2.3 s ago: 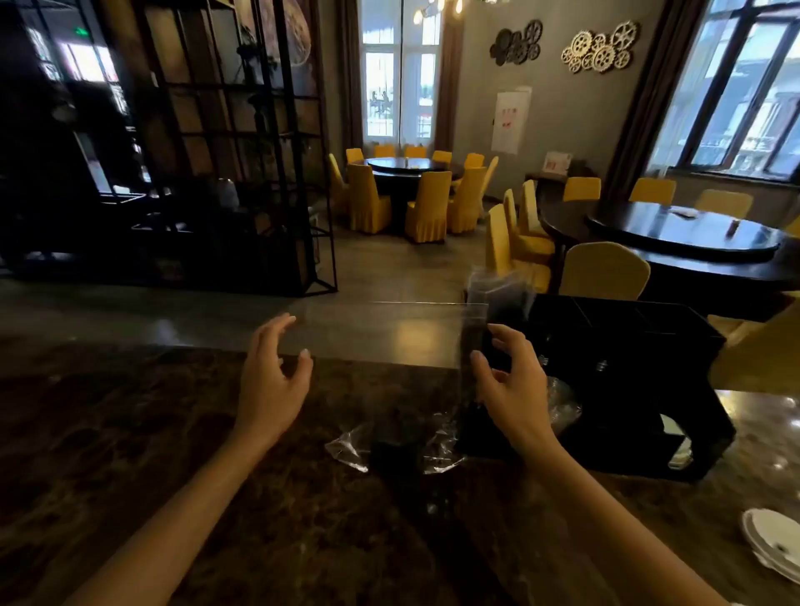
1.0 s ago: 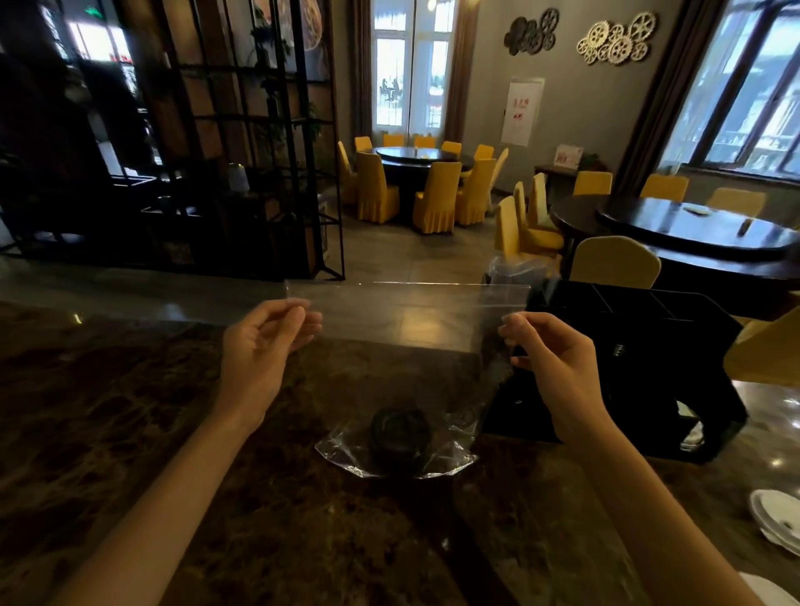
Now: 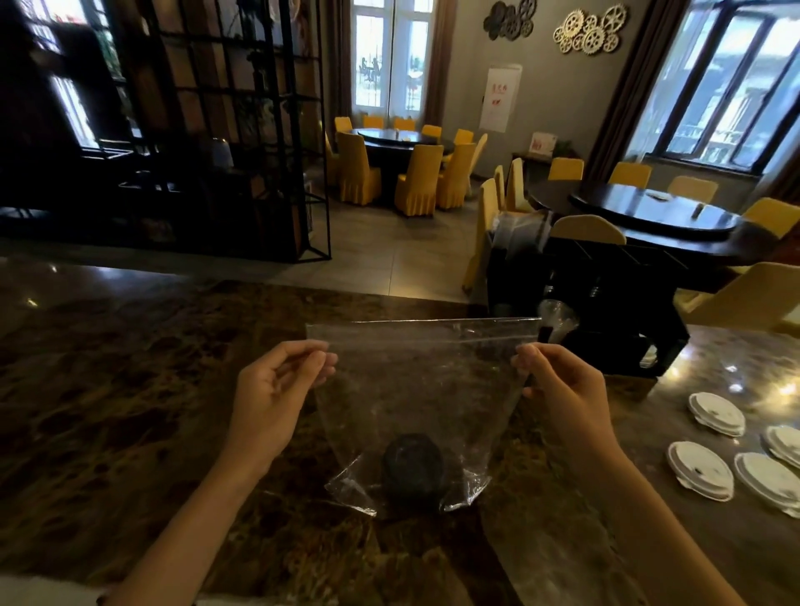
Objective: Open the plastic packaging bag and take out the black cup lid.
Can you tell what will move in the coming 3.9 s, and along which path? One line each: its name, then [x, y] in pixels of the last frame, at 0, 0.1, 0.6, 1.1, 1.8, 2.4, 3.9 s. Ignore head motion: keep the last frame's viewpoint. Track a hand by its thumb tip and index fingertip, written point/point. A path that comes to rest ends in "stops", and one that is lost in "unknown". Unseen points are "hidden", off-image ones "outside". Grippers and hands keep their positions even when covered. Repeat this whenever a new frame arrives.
stack of black cup lids: [412, 469] [410, 470] [392, 475] [386, 488] [380, 487] [388, 472] [406, 461]
left hand: [320, 357]/[329, 344] [319, 362]/[325, 347] [315, 361]/[318, 344] [319, 376]/[331, 352] [322, 372]/[316, 326] [323, 358]/[327, 341] [369, 360]/[375, 348]
right hand: [531, 350]/[516, 348] [531, 351]/[523, 340] [357, 377]/[357, 348] [335, 378]/[342, 355] [342, 368]/[345, 362] [357, 359]/[362, 350] [397, 352]/[401, 343]

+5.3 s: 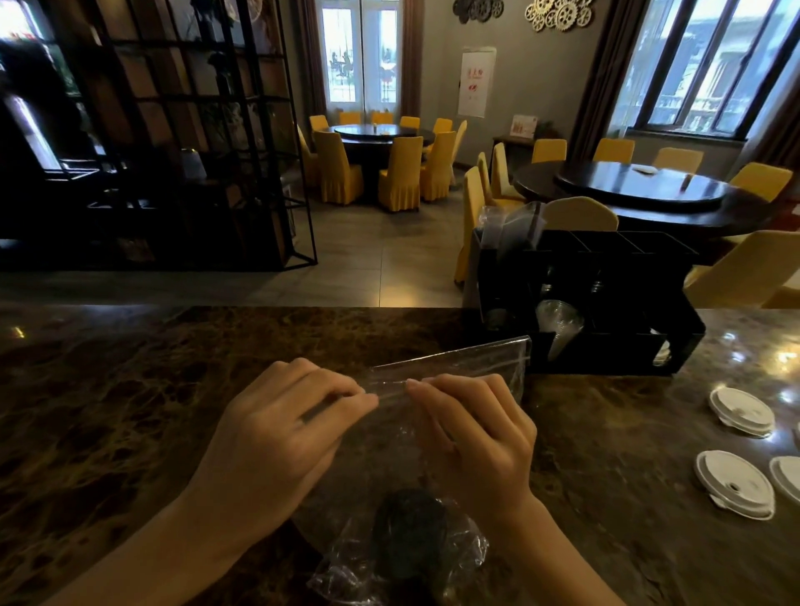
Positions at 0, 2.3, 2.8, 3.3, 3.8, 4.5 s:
clear plastic bag: [400, 469] [446, 423] [428, 422] [426, 415] [441, 400] [440, 411]
stack of black cup lids: [410, 535] [419, 516] [423, 516] [425, 511] [439, 482] [436, 484]
left hand: [348, 417]/[363, 397] [468, 353]/[458, 358] [428, 349]/[440, 340] [389, 351]/[411, 318] [336, 325]/[365, 294] [424, 315]/[437, 308]
right hand: [416, 392]/[418, 382] [482, 363]/[483, 357] [502, 356]/[503, 353] [528, 317]/[526, 311] [560, 304]/[559, 284] [498, 330]/[461, 305]

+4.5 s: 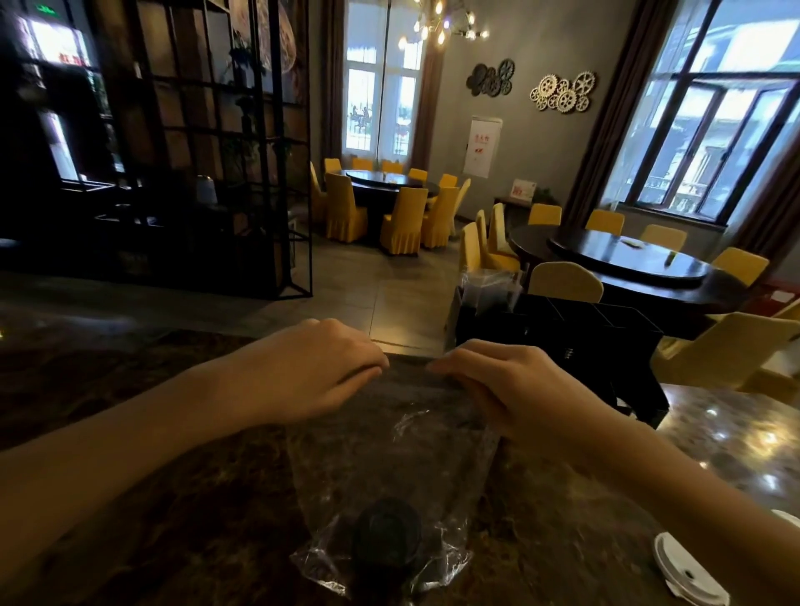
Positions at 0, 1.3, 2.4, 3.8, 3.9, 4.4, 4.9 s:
clear plastic bag: [390, 465] [409, 487] [405, 549] [390, 562] [393, 562] [391, 534] [381, 532]
right hand: [452, 391]/[423, 363] [442, 488]/[390, 413] [427, 550]/[392, 504] [413, 568]/[390, 476] [417, 563]/[389, 473] [381, 566]/[383, 491] [380, 571]/[387, 492]

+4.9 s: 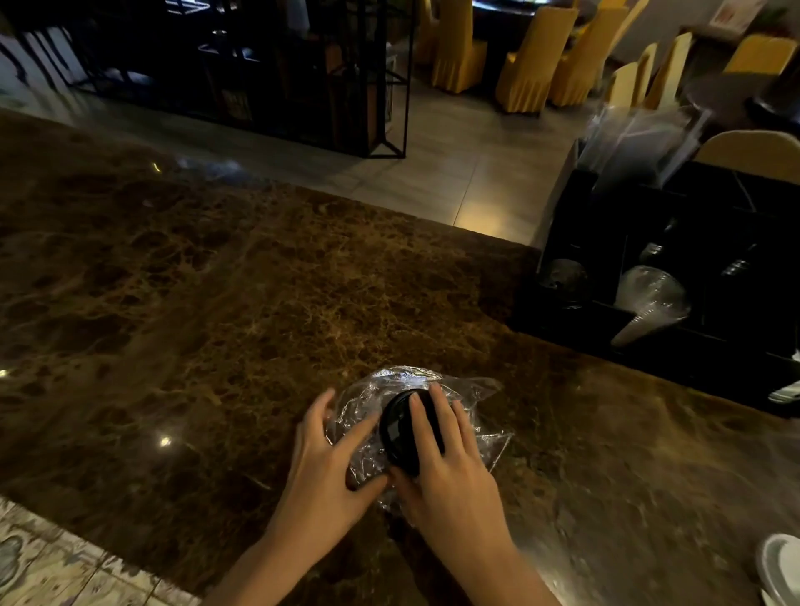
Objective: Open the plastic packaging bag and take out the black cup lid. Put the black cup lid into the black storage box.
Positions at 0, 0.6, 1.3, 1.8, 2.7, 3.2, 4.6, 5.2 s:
clear plastic bag: [394, 431] [409, 422] [435, 408] [415, 408] [424, 421] stops
stack of black cup lids: [412, 431] [434, 425] [470, 425] [465, 409] [539, 355] [706, 187] [580, 255] [572, 260]
left hand: [390, 481]/[381, 402] [410, 452]/[407, 387] [436, 457]/[464, 392] [413, 434]/[423, 370] [489, 355]/[472, 302] [641, 155]/[663, 174] [548, 229]/[555, 259] [549, 199]/[558, 245]
right hand: [386, 467]/[411, 391] [416, 461]/[450, 388] [439, 452]/[484, 386] [445, 439]/[486, 376] [562, 386]/[570, 316] [710, 242]/outside [581, 298]/[596, 253] [575, 302]/[589, 259]

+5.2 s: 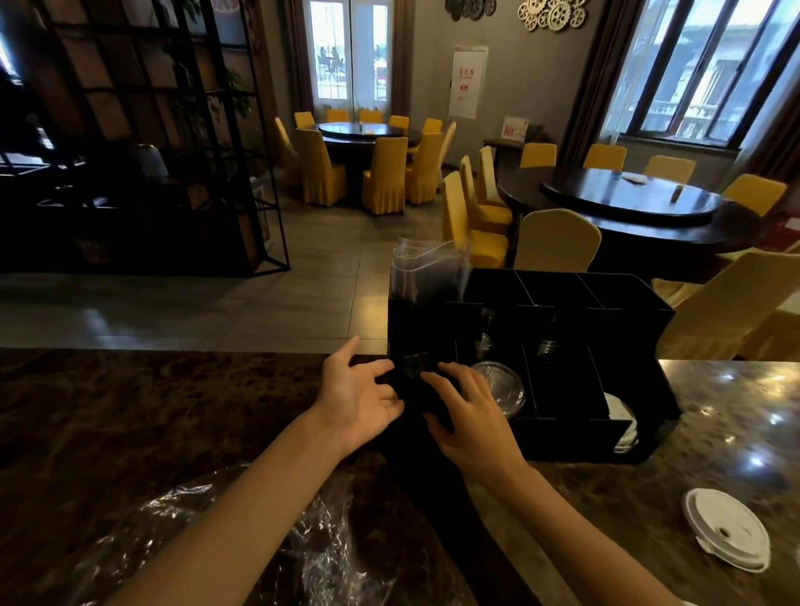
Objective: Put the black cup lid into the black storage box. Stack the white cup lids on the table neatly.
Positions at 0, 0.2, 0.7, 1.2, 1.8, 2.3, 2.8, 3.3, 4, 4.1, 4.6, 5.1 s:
white cup lid: [726, 530] [726, 530] [726, 530] [726, 530] [726, 530] outside outside outside outside outside outside outside
left hand: [366, 337]/[396, 368] [379, 335]/[398, 360] [467, 416]/[448, 353] outside/[678, 580] outside/[676, 563] outside/[685, 595] outside outside outside/[793, 584] outside outside outside
right hand: [428, 418]/[427, 373] [429, 418]/[426, 374] [460, 463]/[469, 405] outside/[661, 593] outside outside outside outside outside outside outside outside

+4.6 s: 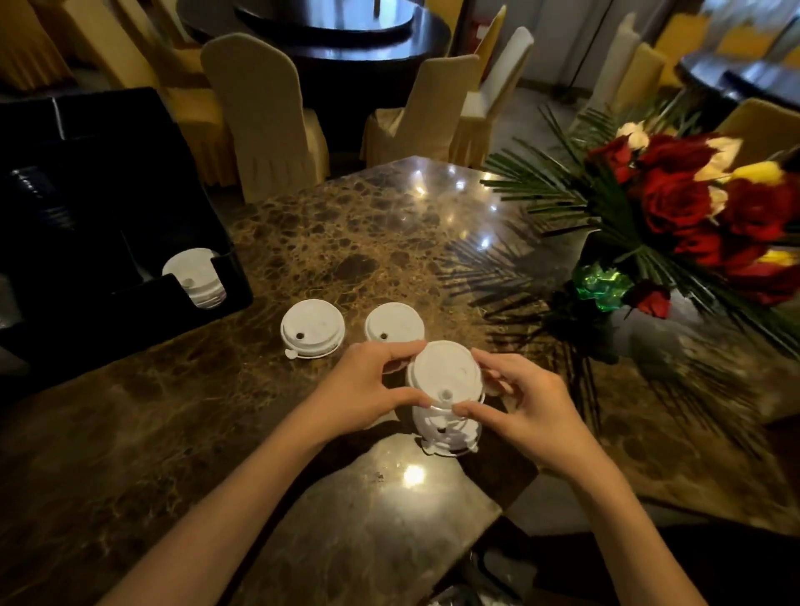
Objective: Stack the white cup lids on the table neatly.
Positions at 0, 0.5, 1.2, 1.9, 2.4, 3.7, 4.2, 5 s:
white cup lid: [446, 375] [449, 405] [447, 405] [402, 316] [394, 320] [310, 303] [309, 314] [307, 317]
white cup lid: [446, 384] [448, 413] [446, 412] [402, 323] [394, 327] [312, 309] [311, 321] [309, 323]
white cup lid: [446, 424] [446, 424] [445, 418] [402, 329] [394, 332] [314, 316] [313, 326] [312, 328]
white cup lid: [395, 326] [395, 326] [395, 326] [395, 326] [395, 326] [314, 321] [313, 330] [311, 332]
left hand: [431, 399]/[433, 340] [434, 420]/[456, 376] [434, 426]/[463, 373] [376, 328]/[391, 284] [369, 328]/[385, 289] [295, 331]/[293, 283] [289, 333]/[295, 287] [285, 321]/[296, 287]
right hand: [457, 407]/[464, 345] [453, 434]/[465, 381] [444, 440]/[468, 388] [398, 339]/[426, 303] [389, 342]/[417, 309] [321, 323]/[322, 268] [313, 334]/[323, 294] [299, 340]/[329, 304]

